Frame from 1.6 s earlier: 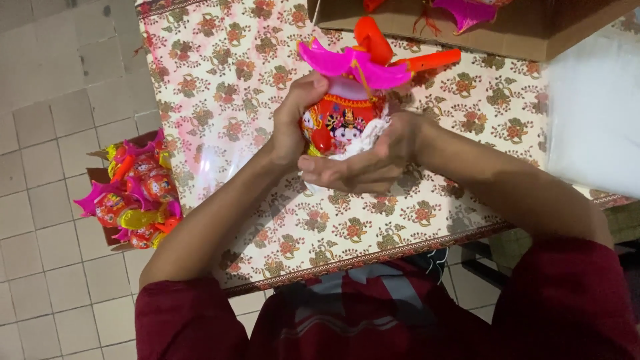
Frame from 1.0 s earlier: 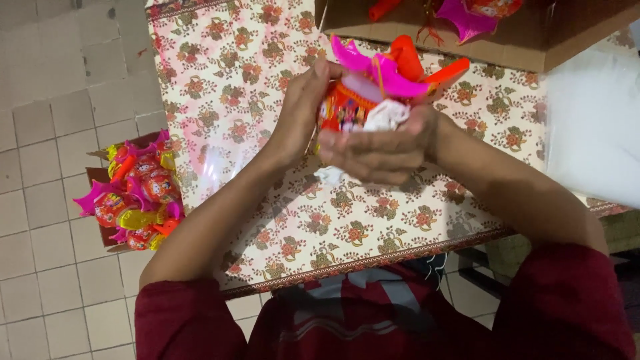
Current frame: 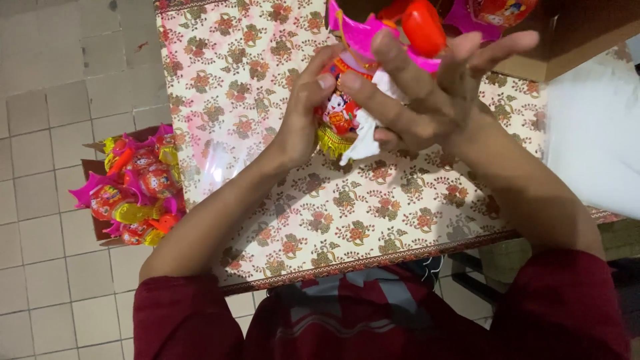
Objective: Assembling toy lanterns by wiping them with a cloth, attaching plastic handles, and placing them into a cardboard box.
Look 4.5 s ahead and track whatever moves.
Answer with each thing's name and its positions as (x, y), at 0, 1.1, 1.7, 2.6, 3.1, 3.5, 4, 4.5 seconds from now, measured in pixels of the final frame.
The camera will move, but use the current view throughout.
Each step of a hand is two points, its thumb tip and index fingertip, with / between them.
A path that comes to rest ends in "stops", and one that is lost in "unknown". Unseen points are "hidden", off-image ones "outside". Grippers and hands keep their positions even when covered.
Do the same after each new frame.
red toy lantern with pink roof: (352, 92) (344, 101) (368, 91) (383, 69) (361, 55) (371, 58) (339, 49) (367, 67)
white cloth: (368, 130) (358, 154) (368, 153) (430, 84) (427, 87) (426, 89) stops
left hand: (330, 80)/(355, 53) (319, 78)/(335, 80) (351, 97)/(380, 85) (343, 88)/(346, 99) (323, 75)/(335, 20) (350, 80)/(335, 27) (314, 60)/(307, 21) (337, 87)/(332, 32)
right hand: (374, 149)/(338, 89) (433, 66)/(383, 61) (366, 152)/(351, 113) (418, 110)/(411, 117) (413, 105)/(445, 122) (392, 111)/(396, 125) (363, 137)/(360, 146) (383, 128)/(408, 135)

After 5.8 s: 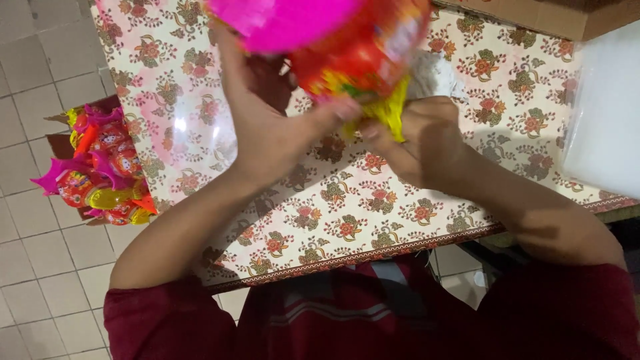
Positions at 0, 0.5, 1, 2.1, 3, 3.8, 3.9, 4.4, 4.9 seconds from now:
red toy lantern with pink roof: (350, 45) (374, 65) (303, 105) (314, 91) (310, 41) (304, 49) (310, 41) (311, 47) (351, 35)
left hand: (349, 100)/outside (332, 109)/(326, 10) (219, 89)/(238, 82) (220, 79)/(250, 80) (255, 51)/outside (279, 90)/(281, 24) (289, 84)/(285, 9) (318, 119)/(327, 23) (345, 94)/(323, 15)
right hand: (367, 122)/(379, 140) (388, 104)/(395, 92) (398, 69)/(426, 24) (392, 126)/(393, 61) (510, 37)/(436, 52) (506, 34)/(445, 30) (525, 32)/(449, 37) (502, 33)/(468, 66) (426, 79)/(448, 6)

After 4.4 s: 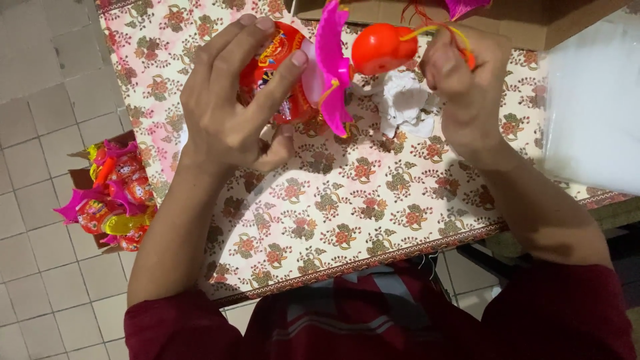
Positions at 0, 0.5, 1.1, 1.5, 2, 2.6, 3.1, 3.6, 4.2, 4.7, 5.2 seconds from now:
red toy lantern with pink roof: (285, 73) (320, 63) (319, 55) (303, 46) (337, 72) (303, 49) (256, 95) (76, 267) outside (37, 275) (58, 241)
left hand: (294, 132)/(295, 53) (321, 111)/(293, 47) (320, 91)/(281, 48) (294, 85)/(251, 33) (344, 112)/(289, 58) (311, 85)/(250, 35) (210, 95)/(209, 21) (55, 273)/(69, 174) (59, 293)/(14, 281) (91, 244)/(73, 244) (105, 214)/(93, 218)
right hand: (444, 50)/(429, 80) (392, 94)/(403, 32) (396, 78)/(396, 38) (381, 90)/(387, 88) (375, 110)/(385, 87) (410, 130)/(388, 101) (415, 51)/(408, 12) (189, 132)/(181, 100) (33, 249)/(42, 227) (64, 224)/(70, 221) (81, 206)/(93, 197)

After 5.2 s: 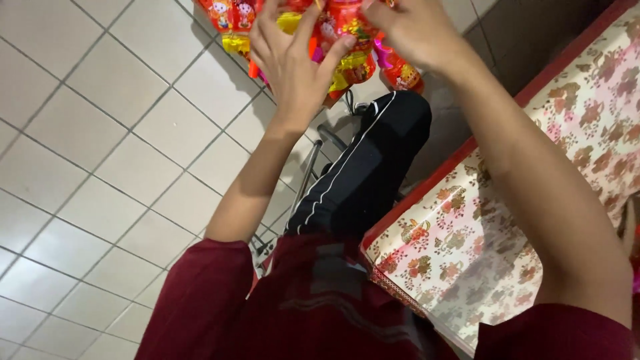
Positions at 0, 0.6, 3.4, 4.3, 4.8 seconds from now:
red toy lantern with pink roof: (345, 25) (364, 14) (414, 33) stops
left hand: (351, 38)/(321, 3) (327, 16)/outside outside outside outside
right hand: (368, 5)/outside outside outside outside outside

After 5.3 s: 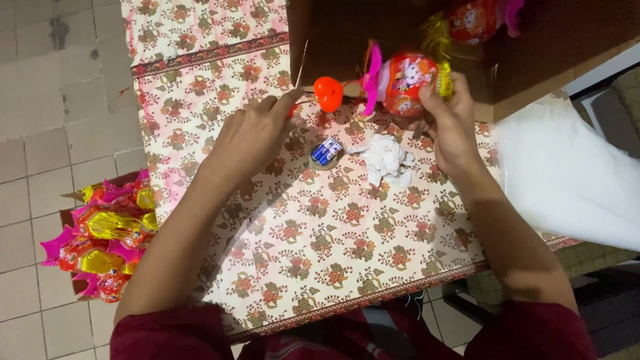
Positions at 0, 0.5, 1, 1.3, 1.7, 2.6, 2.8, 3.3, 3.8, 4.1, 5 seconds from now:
red toy lantern with pink roof: (405, 84) (389, 68) stops
orange plastic handle tube: (290, 110) (322, 127) (346, 160) (348, 163) (335, 158) (347, 164) (338, 167) (339, 168) (338, 167) (344, 167) (324, 141)
orange handle cap: hidden (324, 119) (362, 149) (369, 149) (381, 141) (377, 150) (374, 153) (372, 154) (368, 150) (364, 151) (369, 173)
left hand: (295, 120)/(296, 93) (311, 138)/(320, 116) (337, 161)/(335, 154) (344, 171)/(341, 156) (347, 161)/(347, 145) (353, 173)/(345, 152) (357, 186)/(351, 156) (351, 185)/(352, 161) (348, 182)/(346, 159) (348, 176)/(340, 161) (328, 160)/(324, 141)
right hand: (421, 88)/(432, 76) (422, 93)/(459, 57) (354, 175)/(356, 152) (359, 171)/(363, 152) (367, 169)/(372, 149) (369, 175)/(375, 155) (368, 178)/(373, 157) (365, 179)/(370, 160) (360, 177)/(364, 154) (362, 175)/(363, 156) (372, 165)/(355, 147)

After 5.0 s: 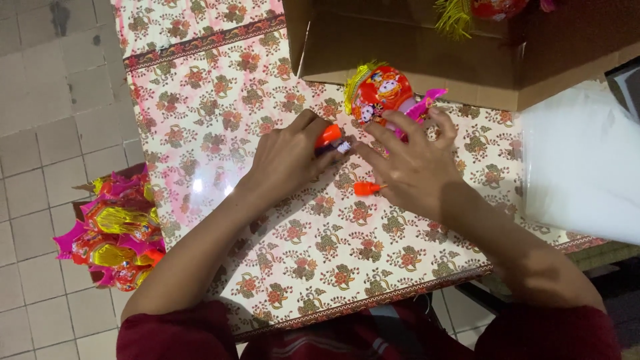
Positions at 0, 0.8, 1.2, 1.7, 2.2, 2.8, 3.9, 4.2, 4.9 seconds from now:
orange plastic handle tube: (328, 135) (337, 148) (340, 172) (347, 175) (364, 166) (371, 174) (299, 145) (325, 158) (349, 179)
blue and white battery: (338, 146) (358, 162) (371, 171) (379, 180) (393, 163) hidden (303, 144) (334, 157) (358, 178)
blue and white battery: (344, 149) hidden hidden hidden (424, 174) (415, 179) hidden hidden hidden
left hand: (333, 157)/(328, 135) (342, 152)/(344, 140) (365, 175)/(368, 155) (382, 202)/(368, 175) (376, 179)/(382, 147) (377, 186)/(383, 158) (313, 145)/(308, 165) (341, 161)/(333, 160) (355, 193)/(353, 175)
right hand: (380, 162)/(362, 143) (375, 184)/(360, 126) (370, 170)/(366, 147) (369, 183)/(369, 163) (398, 171)/(406, 159) (385, 190)/(411, 167) (399, 179)/(385, 169) (383, 219)/(385, 194) (381, 192)/(376, 175)

